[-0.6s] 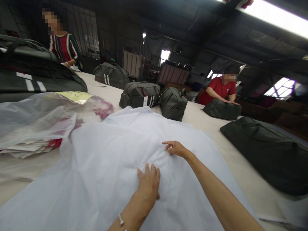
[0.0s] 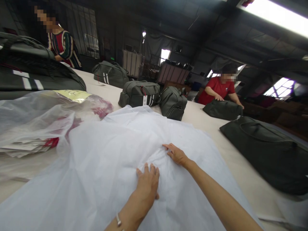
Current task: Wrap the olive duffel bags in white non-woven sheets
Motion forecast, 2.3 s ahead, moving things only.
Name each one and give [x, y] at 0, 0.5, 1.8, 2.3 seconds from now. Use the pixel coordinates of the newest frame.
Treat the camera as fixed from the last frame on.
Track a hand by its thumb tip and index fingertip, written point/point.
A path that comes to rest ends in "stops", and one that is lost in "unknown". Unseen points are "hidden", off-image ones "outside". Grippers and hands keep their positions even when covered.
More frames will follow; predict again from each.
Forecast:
left hand: [159, 201]/[159, 168] [159, 202]/[159, 168] [163, 157]/[167, 153] [162, 158]/[167, 154]
right hand: [170, 153]/[163, 145] [169, 154]/[161, 147] [172, 149]/[163, 147] [173, 130]/[163, 129]

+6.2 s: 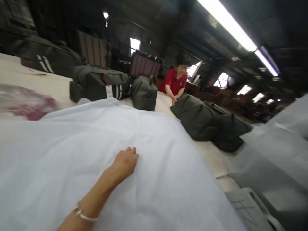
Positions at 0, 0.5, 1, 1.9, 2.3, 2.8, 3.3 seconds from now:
white non-woven sheet: [113, 172] [105, 168] [101, 168] [108, 170] [108, 206] outside outside
left hand: [133, 159]/[135, 161] [134, 164]/[137, 157] [134, 163]/[137, 159] [134, 163]/[137, 156] [134, 167]/[136, 160] outside unknown

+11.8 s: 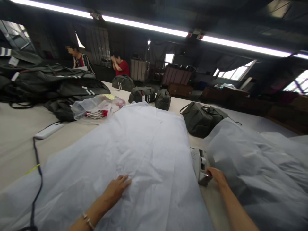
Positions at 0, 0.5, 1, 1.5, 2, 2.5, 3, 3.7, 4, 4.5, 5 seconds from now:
white non-woven sheet: [135, 170] [135, 170] [135, 170] [135, 170] [135, 170] [135, 170] [133, 157] [133, 163] [133, 163] [133, 163] [130, 163]
left hand: [116, 193]/[131, 181] [115, 197]/[129, 180] [113, 196]/[127, 177] [114, 197]/[128, 179] [113, 197]/[128, 181] [114, 198]/[128, 180] [126, 181]/[136, 167] [85, 180]/[89, 168] [79, 225]/[88, 212] [80, 189]/[80, 171] [74, 201]/[82, 192]
right hand: [208, 166]/[208, 170] [210, 182]/[214, 185] unknown

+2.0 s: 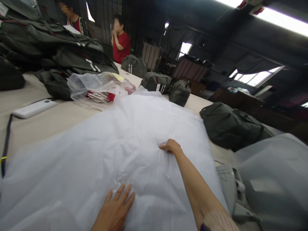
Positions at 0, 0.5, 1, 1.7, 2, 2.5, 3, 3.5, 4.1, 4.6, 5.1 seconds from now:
white non-woven sheet: [132, 160] [132, 160] [136, 153] [138, 163] [138, 163] [138, 163] [134, 163] [129, 167] [129, 163] [125, 167] [128, 171]
left hand: [112, 224]/[134, 195] [113, 224]/[134, 194] [132, 197]/[146, 176] [69, 210]/[80, 184] outside [62, 215]/[66, 180] outside outside outside outside unknown
right hand: [159, 148]/[164, 147] [156, 145]/[160, 138] [157, 140]/[162, 133] [141, 209]/[140, 184] outside outside outside outside outside outside outside

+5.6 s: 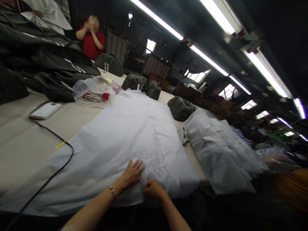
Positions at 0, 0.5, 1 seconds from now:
left hand: [138, 177]/[145, 166] [134, 189]/[143, 186] [119, 220]/[119, 213]
right hand: [144, 191]/[146, 189] [145, 174]/[145, 163] [143, 180]/[146, 163]

